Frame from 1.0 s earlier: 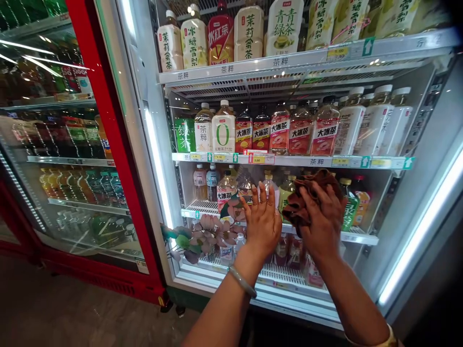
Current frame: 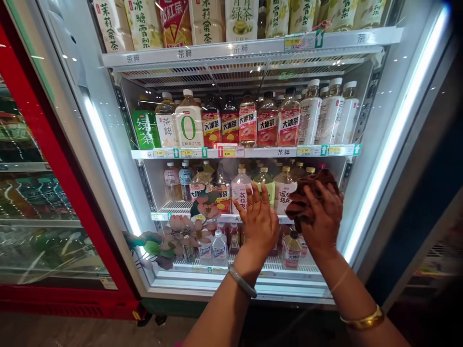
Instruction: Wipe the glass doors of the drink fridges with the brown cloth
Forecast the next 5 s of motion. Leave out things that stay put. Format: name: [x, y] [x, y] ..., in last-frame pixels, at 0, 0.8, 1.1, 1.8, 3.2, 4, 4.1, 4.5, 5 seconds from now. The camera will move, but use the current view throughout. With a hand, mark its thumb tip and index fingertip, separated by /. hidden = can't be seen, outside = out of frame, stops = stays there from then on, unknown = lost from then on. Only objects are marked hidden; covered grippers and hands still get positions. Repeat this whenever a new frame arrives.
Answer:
brown cloth: [311, 198] [308, 215] [317, 212] [316, 222] [289, 221] [251, 240] [263, 226] [237, 234] [233, 208]
left hand: [267, 210]/[263, 185] [282, 226]/[282, 197] [287, 231]/[288, 202] [296, 243]/[299, 216] [254, 236]/[251, 213] [224, 227]/[220, 204] [223, 226]/[220, 204] [214, 220]/[213, 199] [211, 211]/[211, 190]
right hand: [298, 208]/[301, 189] [299, 226]/[299, 207] [306, 227]/[309, 204] [308, 238]/[310, 216] [282, 233]/[287, 211] [250, 249]/[237, 236] [258, 238]/[250, 223] [234, 244]/[222, 232] [228, 226]/[218, 211]

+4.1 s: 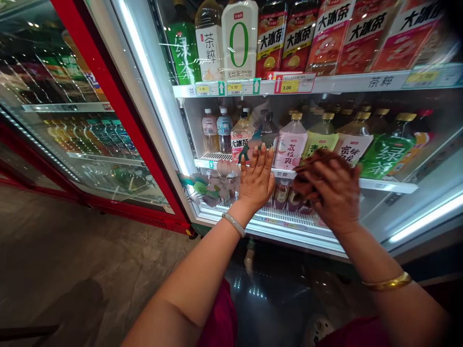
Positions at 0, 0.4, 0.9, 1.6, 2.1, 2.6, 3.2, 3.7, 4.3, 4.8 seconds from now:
brown cloth: [322, 176] [287, 182] [289, 153] [281, 159] hidden hidden [298, 156] [314, 154] [322, 148] [355, 137]
left hand: [270, 174]/[271, 150] [262, 166]/[263, 142] [261, 156]/[263, 131] [262, 159]/[263, 134] [266, 161]/[265, 137] [269, 160]/[263, 133] [271, 158]/[262, 131] [281, 161]/[270, 131] [287, 159]/[274, 128] [298, 160]/[291, 132]
right hand: [310, 189]/[306, 172] [281, 191]/[271, 178] [279, 172]/[270, 155] [272, 174]/[265, 157] unknown

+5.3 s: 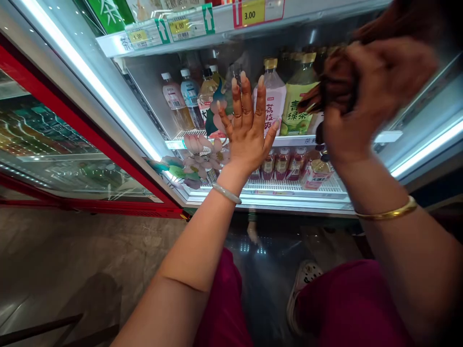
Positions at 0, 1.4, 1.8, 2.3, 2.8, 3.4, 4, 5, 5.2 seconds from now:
brown cloth: [362, 67] [381, 68] [337, 99] [342, 98] [327, 109] [355, 97] [391, 59] [262, 50] [270, 64]
left hand: [279, 120]/[265, 80] [283, 123]/[274, 89] [278, 126]/[274, 89] [280, 125]/[274, 88] [282, 128]/[275, 93] [289, 134]/[292, 97] [324, 147]/[333, 102] [278, 79]/[286, 44] [284, 88]/[291, 63]
right hand: [330, 103]/[351, 50] [343, 107]/[360, 66] [312, 128]/[315, 106] [309, 129]/[312, 109] [301, 134]/[303, 118] [320, 126]/[321, 109] [362, 81]/[377, 48] [313, 74]/[319, 20] [307, 71]/[311, 15]

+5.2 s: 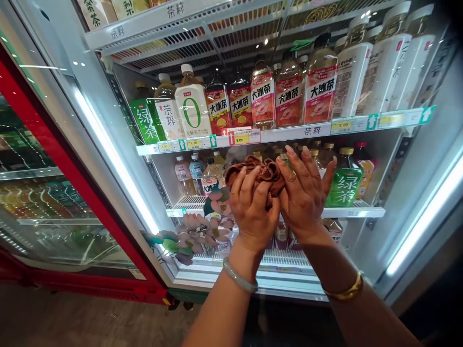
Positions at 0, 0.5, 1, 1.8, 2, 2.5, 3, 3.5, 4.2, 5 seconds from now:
brown cloth: [255, 177] [248, 182] [239, 190] [224, 183] [249, 198] [253, 195] [233, 187] [234, 182] [246, 194] [228, 182]
left hand: [268, 191]/[270, 180] [262, 192]/[264, 174] [255, 203]/[253, 193] [238, 192]/[236, 180] [263, 209]/[263, 198] [265, 210]/[267, 197] [249, 199]/[247, 188] [250, 198]/[250, 185] [259, 208]/[261, 196] [244, 197]/[242, 184]
right hand: [283, 181]/[277, 159] [281, 183]/[274, 164] [280, 183]/[274, 166] [282, 187]/[272, 168] [278, 186]/[272, 168] [278, 185]/[272, 169] [275, 184]/[276, 160] [277, 183]/[288, 155] stops

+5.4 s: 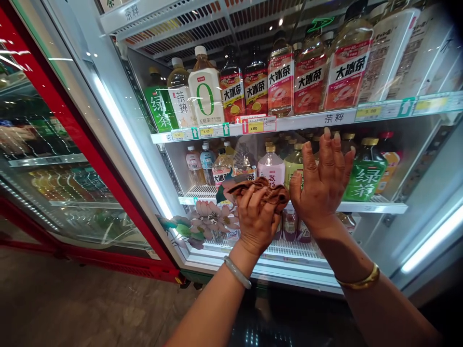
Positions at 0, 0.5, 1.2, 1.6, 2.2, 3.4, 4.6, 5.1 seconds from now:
brown cloth: [259, 195] [266, 196] [270, 200] [247, 182] [243, 180] [232, 182] [237, 185] [243, 195]
left hand: [273, 208]/[275, 196] [279, 212]/[280, 201] [285, 214]/[287, 208] [262, 193]/[260, 181] [260, 194]/[258, 184] [248, 196]/[245, 186] [249, 198]/[249, 187] [258, 207]/[259, 195]
right hand: [294, 173]/[305, 143] [296, 173]/[307, 143] [296, 173]/[307, 144] [295, 174]/[306, 144] [296, 175]/[306, 145] [273, 176]/[282, 148] [267, 179]/[275, 153] [270, 179]/[274, 154]

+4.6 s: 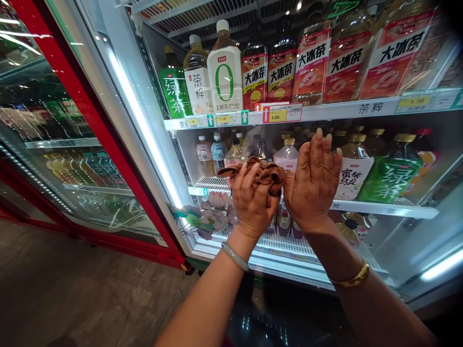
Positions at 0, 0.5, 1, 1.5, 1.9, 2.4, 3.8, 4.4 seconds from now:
brown cloth: [256, 176] [261, 188] [255, 191] [250, 182] [251, 176] [262, 185] [324, 181] [324, 179]
left hand: [268, 191]/[270, 179] [277, 201]/[280, 189] [269, 204]/[269, 192] [264, 196]/[264, 184] [262, 190]/[262, 176] [276, 198]/[278, 186] [338, 203]/[354, 190] [337, 198]/[353, 185]
right hand: [289, 172]/[308, 142] [294, 172]/[307, 142] [290, 172]/[309, 142] [291, 172]/[308, 143] [290, 171]/[308, 141] [294, 173]/[303, 140] [377, 158]/[388, 120] [374, 160]/[397, 122]

